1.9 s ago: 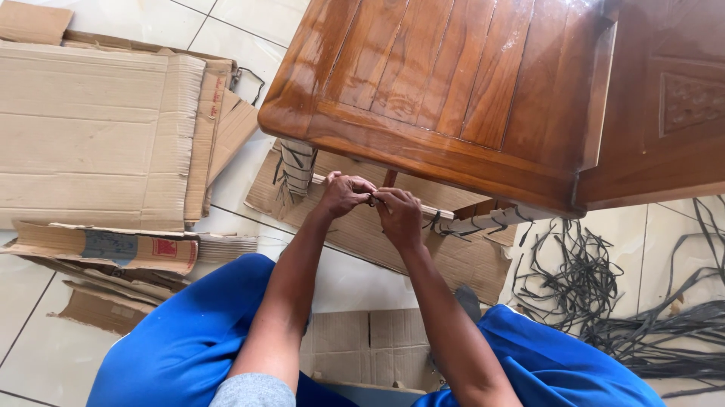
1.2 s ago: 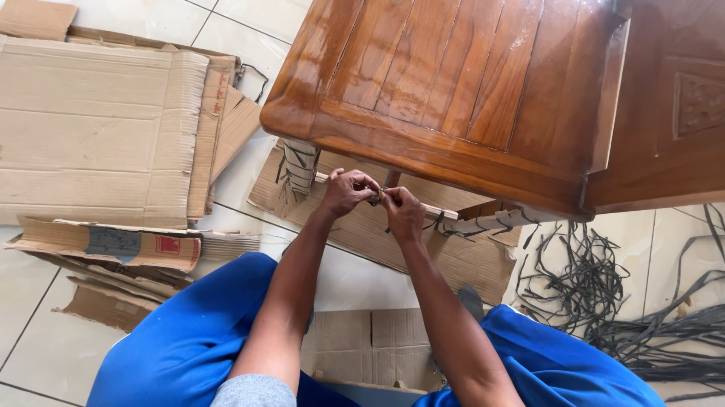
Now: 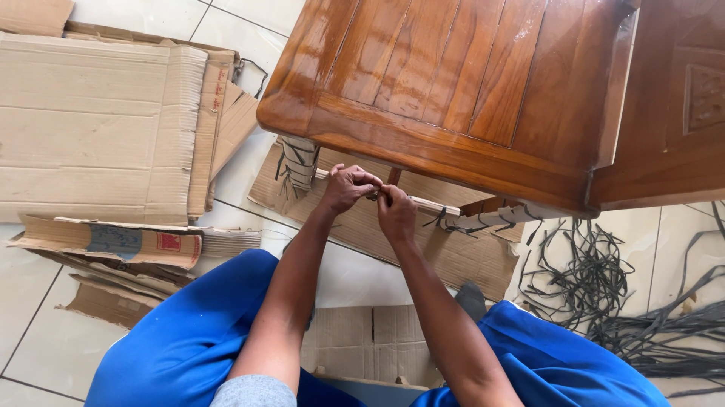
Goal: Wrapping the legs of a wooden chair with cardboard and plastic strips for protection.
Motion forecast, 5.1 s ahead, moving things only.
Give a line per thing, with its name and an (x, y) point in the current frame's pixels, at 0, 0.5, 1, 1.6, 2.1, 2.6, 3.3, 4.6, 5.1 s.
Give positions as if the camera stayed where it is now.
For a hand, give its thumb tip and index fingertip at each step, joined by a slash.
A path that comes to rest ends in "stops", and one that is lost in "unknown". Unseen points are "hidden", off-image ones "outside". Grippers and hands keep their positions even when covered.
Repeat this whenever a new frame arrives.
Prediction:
left hand: (378, 190)/(379, 183) (378, 176)/(379, 180) (380, 188)/(381, 182) (377, 175)/(370, 178) (372, 171)/(366, 176) (367, 168)/(364, 171) (376, 184)/(368, 187) (369, 194)/(370, 190) (368, 190)/(370, 188)
right hand: (380, 195)/(380, 190) (377, 198)/(375, 196) (385, 193)/(384, 190) (380, 201)/(381, 199) (380, 217)/(379, 211) (377, 222)/(376, 214) (378, 200)/(377, 189) (380, 188)/(386, 186) (376, 191)/(374, 185)

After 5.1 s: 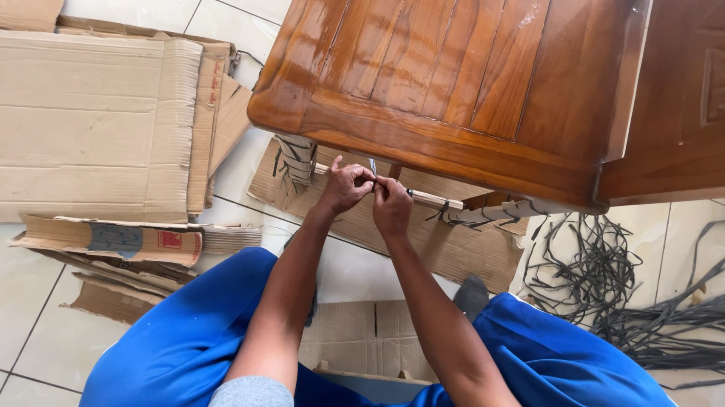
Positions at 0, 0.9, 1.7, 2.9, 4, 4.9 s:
black plastic strip: (374, 181) (374, 183) (375, 183) (375, 183) (371, 182) (386, 202)
left hand: (369, 186)/(371, 183) (370, 184)/(373, 181) (371, 180)/(369, 181) (374, 175)/(368, 179) (382, 186)/(374, 175) (413, 252)/(400, 223)
right hand: (377, 187)/(376, 181) (378, 188)/(377, 184) (376, 189)/(377, 184) (374, 194)/(375, 191) (374, 224)/(374, 225) (437, 268)/(433, 266)

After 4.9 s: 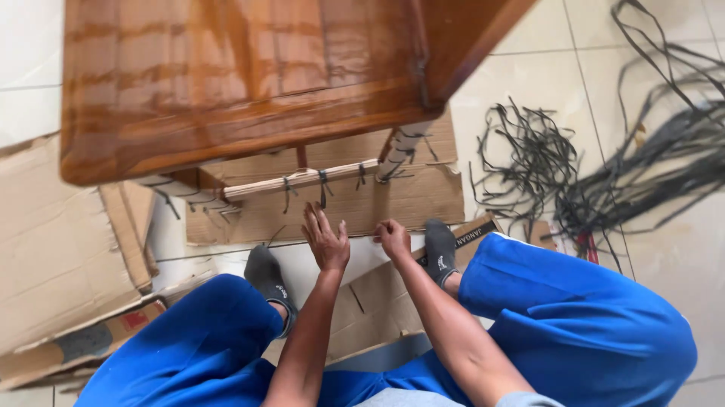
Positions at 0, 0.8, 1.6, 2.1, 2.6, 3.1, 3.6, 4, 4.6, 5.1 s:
black plastic strip: hidden (481, 179) (394, 200) (374, 220) (378, 217) (378, 215) (372, 211) (368, 218) (362, 244) (362, 244)
black plastic strip: hidden hidden hidden hidden (480, 188) (478, 198) (403, 227) (362, 225) (324, 211) (277, 224)
left hand: (344, 223)/(316, 203) (385, 256)/(379, 230) (386, 235)/(377, 232) (367, 220)/(367, 223) (387, 242)/(372, 223) (386, 244)/(375, 223) (364, 214)/(369, 222) (357, 218)/(360, 223) (282, 204)/(284, 199) (263, 212)/(263, 192)
right hand: (378, 227)/(376, 227) (467, 206)/(471, 197) (401, 217)/(398, 215) (380, 233)/(379, 230) (459, 194)/(468, 186) (461, 200)/(463, 193) (373, 240)/(372, 237) (366, 236)/(365, 230) (335, 214)/(326, 210) (280, 222)/(273, 222)

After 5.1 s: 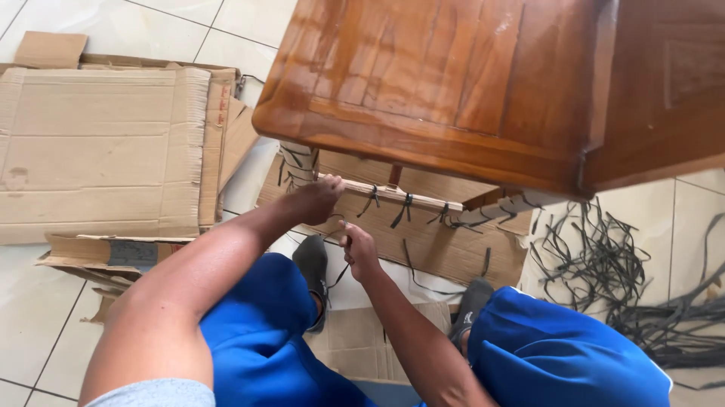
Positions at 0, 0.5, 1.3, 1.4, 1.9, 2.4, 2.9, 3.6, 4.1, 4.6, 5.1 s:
black plastic strip: (341, 226) (333, 223) (330, 214) (329, 213) (337, 199) (330, 191) (337, 180) (343, 196) (346, 194) (340, 196) (336, 193)
left hand: (331, 209)/(338, 192) (346, 192)/(343, 190) (341, 188)/(334, 189) (339, 191)/(333, 187) (337, 188)/(335, 183) (330, 191)/(335, 189) (334, 191)/(334, 193) (330, 199)/(338, 194) (342, 197)/(339, 195) (343, 193)/(342, 194) (336, 204)/(335, 201)
right hand: (347, 226)/(339, 223) (334, 202)/(337, 204) (326, 203)/(318, 210) (326, 207)/(316, 217) (337, 216)/(335, 211) (335, 217)/(331, 210) (341, 165)/(349, 171) (345, 196)/(344, 197) (345, 200)/(342, 200) (341, 207)/(340, 203) (338, 202)/(337, 203)

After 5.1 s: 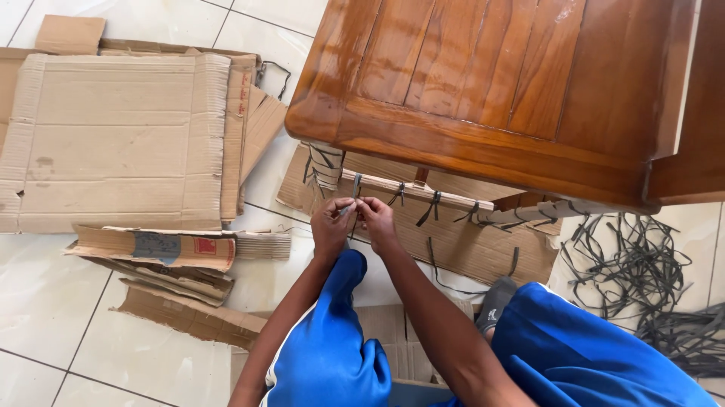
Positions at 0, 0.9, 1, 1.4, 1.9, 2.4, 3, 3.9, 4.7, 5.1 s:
left hand: (356, 205)/(355, 202) (354, 216)/(354, 208) (353, 216)/(345, 202) (355, 197)/(356, 196) (352, 191)/(363, 184) (351, 188)/(362, 182) (352, 190)/(361, 184) (351, 183)/(358, 172) (362, 184)/(365, 179) (365, 184)/(367, 181)
right hand: (357, 200)/(356, 201) (353, 191)/(354, 191) (356, 191)/(356, 192) (359, 200)/(356, 190) (367, 193)/(362, 189) (367, 190)/(366, 185) (366, 189)/(364, 188) (362, 212)/(361, 208) (375, 204)/(363, 182) (367, 190)/(363, 187)

